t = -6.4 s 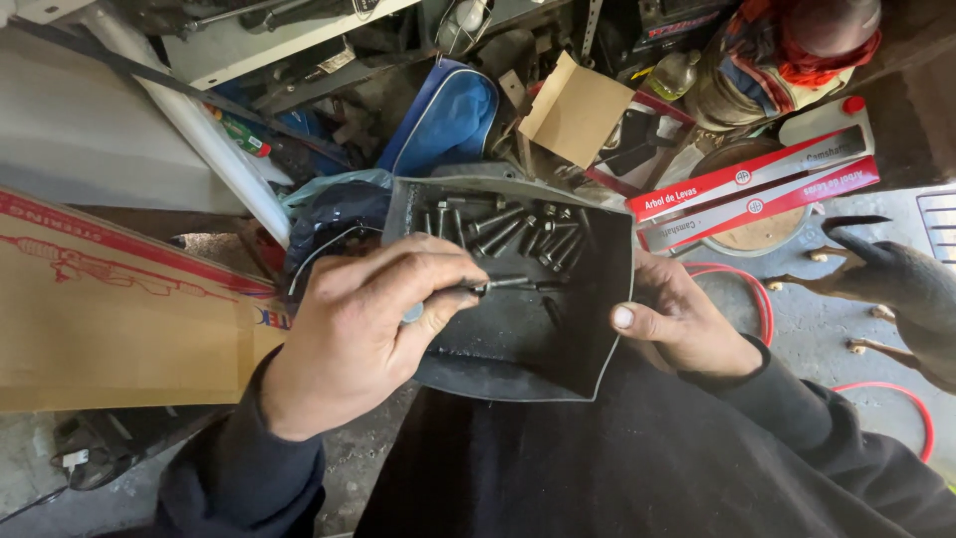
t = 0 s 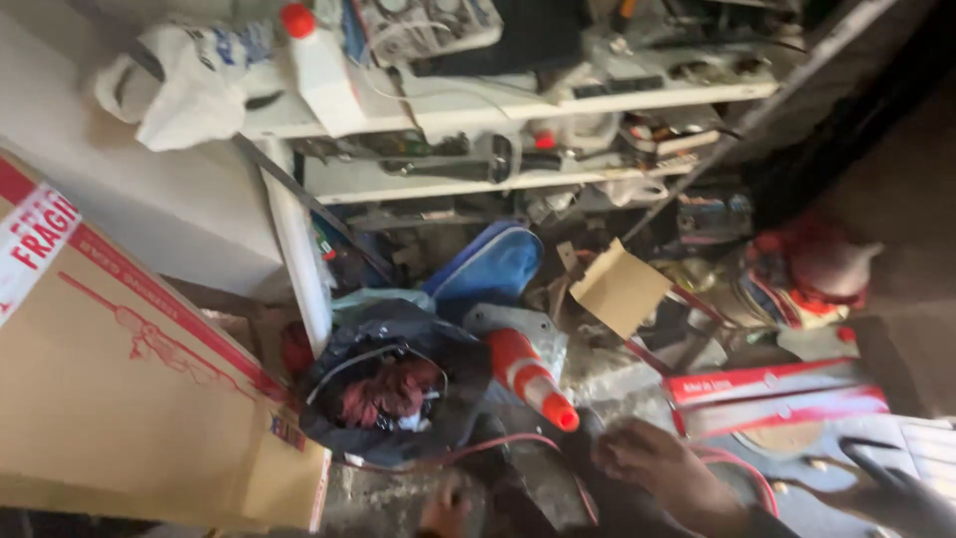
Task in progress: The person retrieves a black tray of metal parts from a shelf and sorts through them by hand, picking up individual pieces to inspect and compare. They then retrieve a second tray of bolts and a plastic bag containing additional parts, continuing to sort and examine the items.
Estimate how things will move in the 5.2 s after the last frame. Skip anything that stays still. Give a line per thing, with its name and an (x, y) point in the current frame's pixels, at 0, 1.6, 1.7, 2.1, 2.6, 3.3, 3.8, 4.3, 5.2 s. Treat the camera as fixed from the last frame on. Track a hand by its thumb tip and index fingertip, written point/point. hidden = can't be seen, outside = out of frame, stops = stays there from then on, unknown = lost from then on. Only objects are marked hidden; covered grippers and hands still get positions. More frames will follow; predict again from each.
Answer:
black tray of assorted engine parts: (441, 152) hidden (471, 148) (451, 143) (447, 213) (547, 418) outside outside outside
large brown-stained plastic bag: hidden hidden hidden hidden (468, 196) (578, 367) outside outside outside
yellow and red spark plug box: hidden hidden hidden hidden (408, 191) (481, 414) outside outside outside
clear plastic bag with dark part: hidden hidden hidden hidden (395, 170) (450, 379) outside outside outside
right hand: (626, 447)/(608, 434) (470, 178)/(467, 202) (472, 137)/(454, 152) (484, 132)/(462, 139) (476, 237)/(452, 228) (613, 420)/(570, 410) outside outside outside

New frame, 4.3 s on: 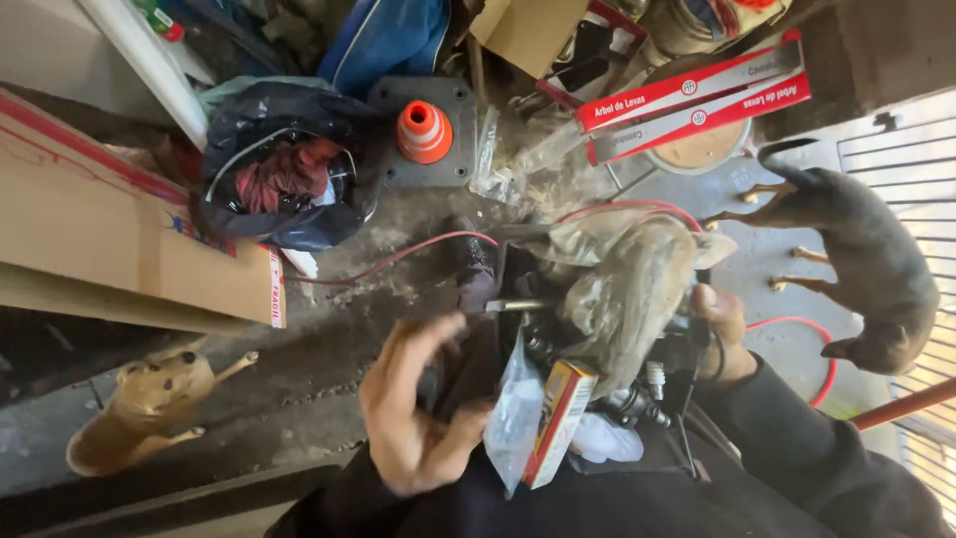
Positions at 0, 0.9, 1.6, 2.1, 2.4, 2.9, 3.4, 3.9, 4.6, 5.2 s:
black tray of assorted engine parts: (597, 351) (616, 374) (621, 376) (620, 365) (616, 368) (602, 357) (601, 353) (609, 352) (611, 352) (592, 367)
large brown-stained plastic bag: (630, 296) (680, 357) (699, 346) (700, 319) (691, 323) (663, 310) (664, 314) (681, 316) (671, 313) (703, 430)
yellow and red spark plug box: (557, 424) (644, 486) (661, 507) (671, 508) (650, 504) (599, 455) (577, 460) (586, 450) (584, 450) (556, 462)
clear plastic bag with dark part: (512, 418) (595, 506) (606, 493) (615, 489) (600, 498) (574, 503) (525, 461) (531, 452) (542, 450) (491, 476)
slim metal rod: (515, 305) (528, 377) (534, 388) (542, 375) (532, 369) (514, 362) (562, 395) (511, 387) (547, 407) hidden
left hand: (502, 410)/(456, 308) outside/(597, 496) outside/(609, 511) outside/(617, 521) outside/(608, 528) outside/(579, 456) (506, 506)/(509, 423) (478, 416)/(463, 394) (535, 457)/(534, 436) (677, 430)/(678, 407)
right hand: (700, 290)/(632, 262) (757, 320)/(687, 288) (740, 317)/(685, 296) (734, 307)/(685, 292) (736, 301)/(689, 288) (727, 312)/(679, 279) (722, 312)/(683, 293) (728, 313)/(695, 288) (716, 312)/(675, 281) (703, 309)/(639, 299)

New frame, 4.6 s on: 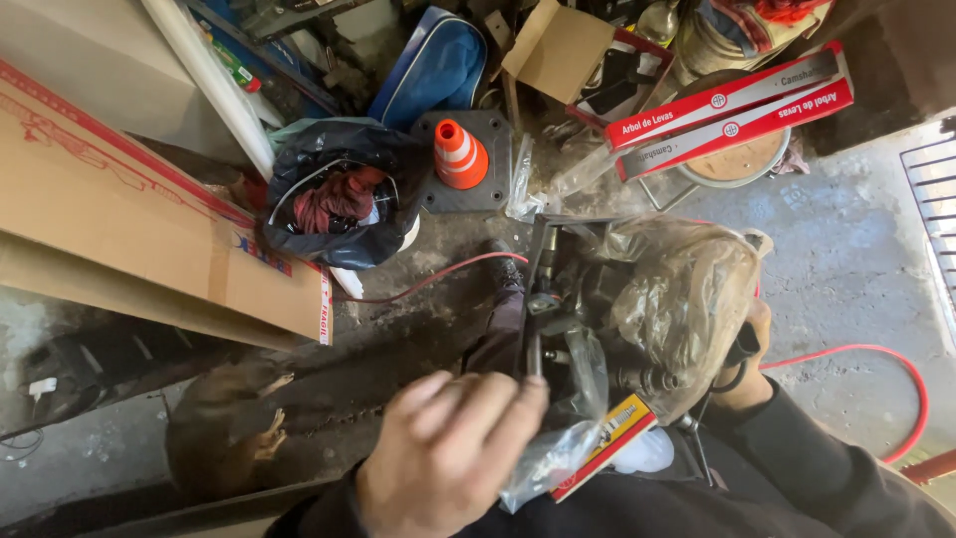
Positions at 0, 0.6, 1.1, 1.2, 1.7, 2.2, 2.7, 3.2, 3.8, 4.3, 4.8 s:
black tray of assorted engine parts: (630, 347) (602, 351) (601, 345) (600, 349) (599, 353) (605, 357) (605, 353) (601, 349) (607, 350) (594, 355) (589, 354)
large brown-stained plastic bag: (690, 306) (671, 362) (667, 500) (653, 467) (569, 476) (562, 465) (559, 452) (550, 446) (624, 458) (610, 491) (618, 488)
yellow and red spark plug box: (603, 447) (566, 444) (578, 423) (599, 406) hidden hidden hidden hidden (531, 471) (519, 483) (508, 494)
clear plastic bag with dark part: (560, 445) (499, 454) (530, 425) hidden hidden hidden hidden (454, 450) hidden hidden hidden
small stained bag with metal part: hidden (600, 251) (600, 258) (602, 263) (625, 277) (604, 290) (589, 296) (569, 280) (548, 297) (539, 304) (526, 291)
braided metal strap: hidden (672, 293) (670, 307) (672, 309) (671, 323) (676, 326) (680, 319) (672, 313) (672, 312) (674, 351) (699, 362)
left hand: (524, 408)/(521, 382) (646, 362)/(646, 339) (583, 520)/(609, 486) (590, 492)/(627, 448) (633, 355)/(627, 306) (609, 340)/(605, 277) (578, 301)/(571, 278) (536, 272)/(541, 252) (624, 316)/(632, 289) (610, 391)/(639, 341) (674, 371)/(708, 329)
right hand: (736, 302)/(694, 275) (712, 289)/(649, 284) (708, 297)/(632, 281) (709, 300)/(632, 284) (711, 312)/(643, 291) (715, 319)/(640, 299) (720, 311)/(647, 290) (713, 305)/(645, 290) (719, 302)/(654, 270) (711, 323)/(658, 305) (727, 328)/(660, 301)

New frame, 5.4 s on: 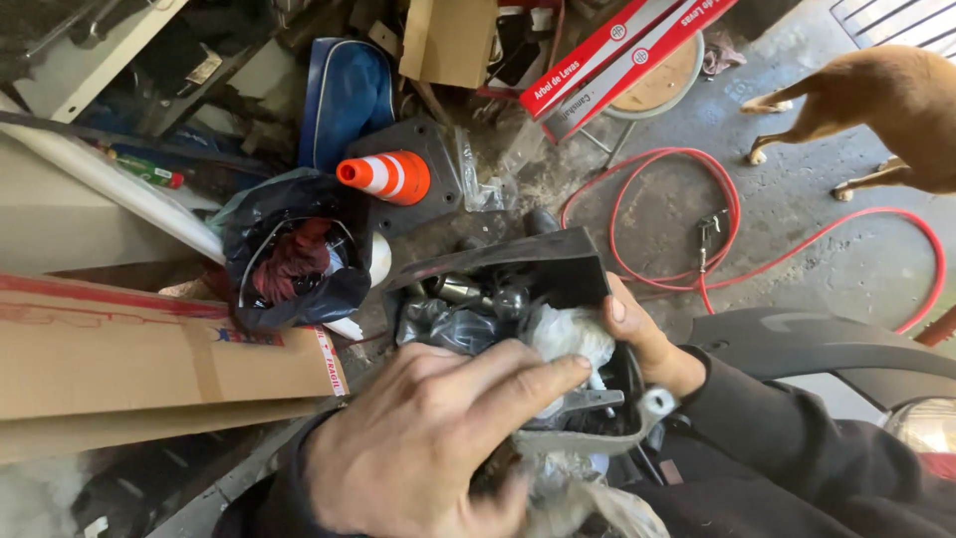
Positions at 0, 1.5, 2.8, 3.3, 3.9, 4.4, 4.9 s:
black tray of assorted engine parts: (523, 359) (524, 358) (525, 343) (524, 347) (545, 342) (554, 331) (549, 325)
large brown-stained plastic bag: (590, 505) (579, 482) (539, 351) (563, 291) (619, 231) (639, 210) (633, 203)
yellow and red spark plug box: hidden hidden (477, 470) (481, 404) (497, 332) (546, 347) (586, 277)
clear plastic bag with dark part: hidden hidden (435, 472) (413, 431) (420, 350) (517, 390) (409, 423)
small stained bag with metal part: (448, 326) (447, 313) hidden hidden hidden (450, 250) (443, 249)
braided metal strap: (583, 439) (573, 426) hidden hidden hidden (502, 203) (498, 197)
small white crumpled bag: (568, 341) (551, 378) (484, 252) (488, 224) (475, 179) (485, 160) (480, 156)
left hand: (517, 470)/(574, 370) (538, 465)/(555, 349) outside/(431, 389) (477, 433)/(441, 367) (499, 369)/(456, 321) (591, 445)/(515, 303) (457, 450)/(443, 384)
right hand: (617, 308)/(538, 272) (594, 265)/(552, 281) (600, 260)/(548, 301) (605, 270)/(554, 282) (655, 284)/(566, 233) (665, 269)/(593, 247) (669, 279)/(585, 246)

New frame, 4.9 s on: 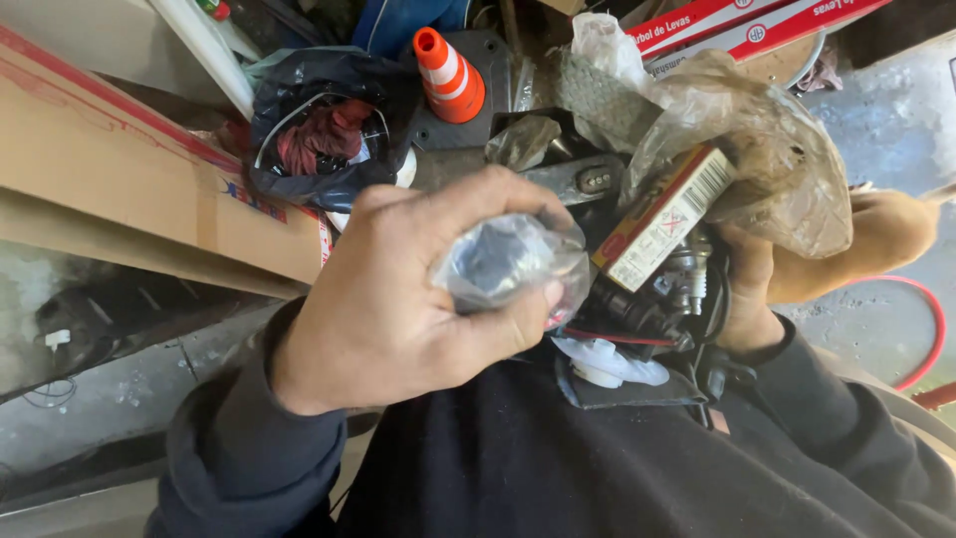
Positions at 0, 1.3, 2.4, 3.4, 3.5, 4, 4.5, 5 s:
black tray of assorted engine parts: (605, 257) (613, 260) (564, 259) (575, 264) (576, 261) (579, 259) stops
large brown-stained plastic bag: (754, 149) (773, 154) (667, 179) (673, 182) (679, 182) (690, 188) (693, 191) (699, 186)
yellow and red spark plug box: (665, 218) (681, 231) (603, 218) (603, 222) (609, 220) (656, 221) (613, 223) (624, 210)
clear plastic bag with dark part: (511, 262) (578, 251) (618, 304) (473, 269) (472, 269) (447, 254) (425, 226) (420, 223)
small stained bag with metal part: (523, 142) (531, 145) (474, 161) (491, 154) (495, 153) (503, 147) (510, 147) (511, 143)
braided metal strap: (605, 102) (616, 102) (536, 116) (549, 111) (556, 108) (569, 112) (571, 114) (580, 104)
small white crumpled bag: (605, 45) (620, 48) (556, 73) (573, 72) (582, 70) (597, 72) (598, 78) (607, 75)
left hand: (561, 303)/(561, 231) (647, 308)/(585, 213) (738, 467)/(727, 438) (655, 374)/(672, 329) (652, 367)/(672, 327) (594, 358)/(629, 301) (564, 339)/(610, 297) (575, 298)/(636, 259)
right hand: (768, 238)/(670, 189) (793, 233)/(692, 175) (673, 231)/(607, 215) (678, 221)/(624, 202) (680, 221)/(625, 201) (723, 226)/(621, 216) (724, 217)/(621, 202) (724, 220)/(630, 216)

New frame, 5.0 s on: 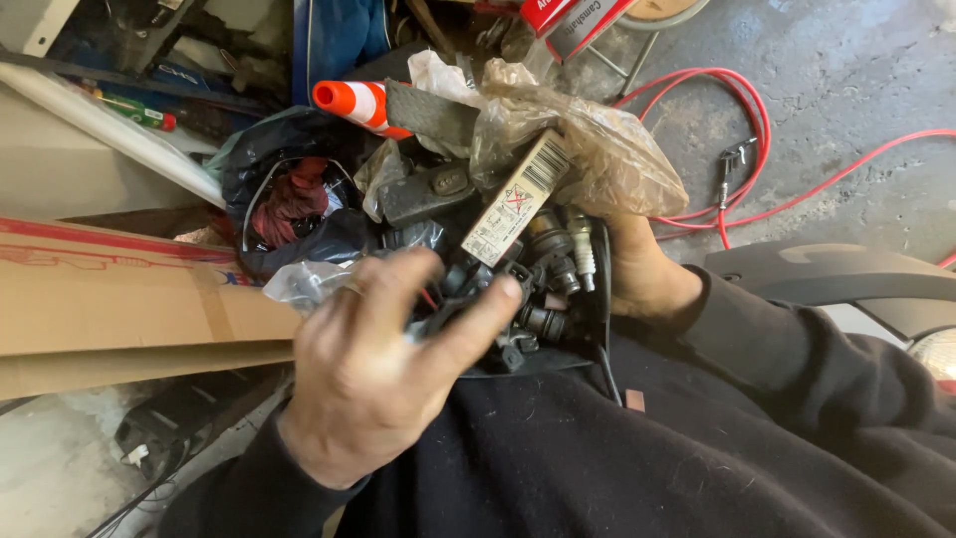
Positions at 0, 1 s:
yellow and red spark plug box: (517, 199) (509, 176)
clear plastic bag with dark part: (317, 284) (282, 287)
left hand: (459, 317)/(485, 267) (464, 301)/(409, 275)
right hand: (610, 178)/(532, 199) (589, 184)/(524, 196)

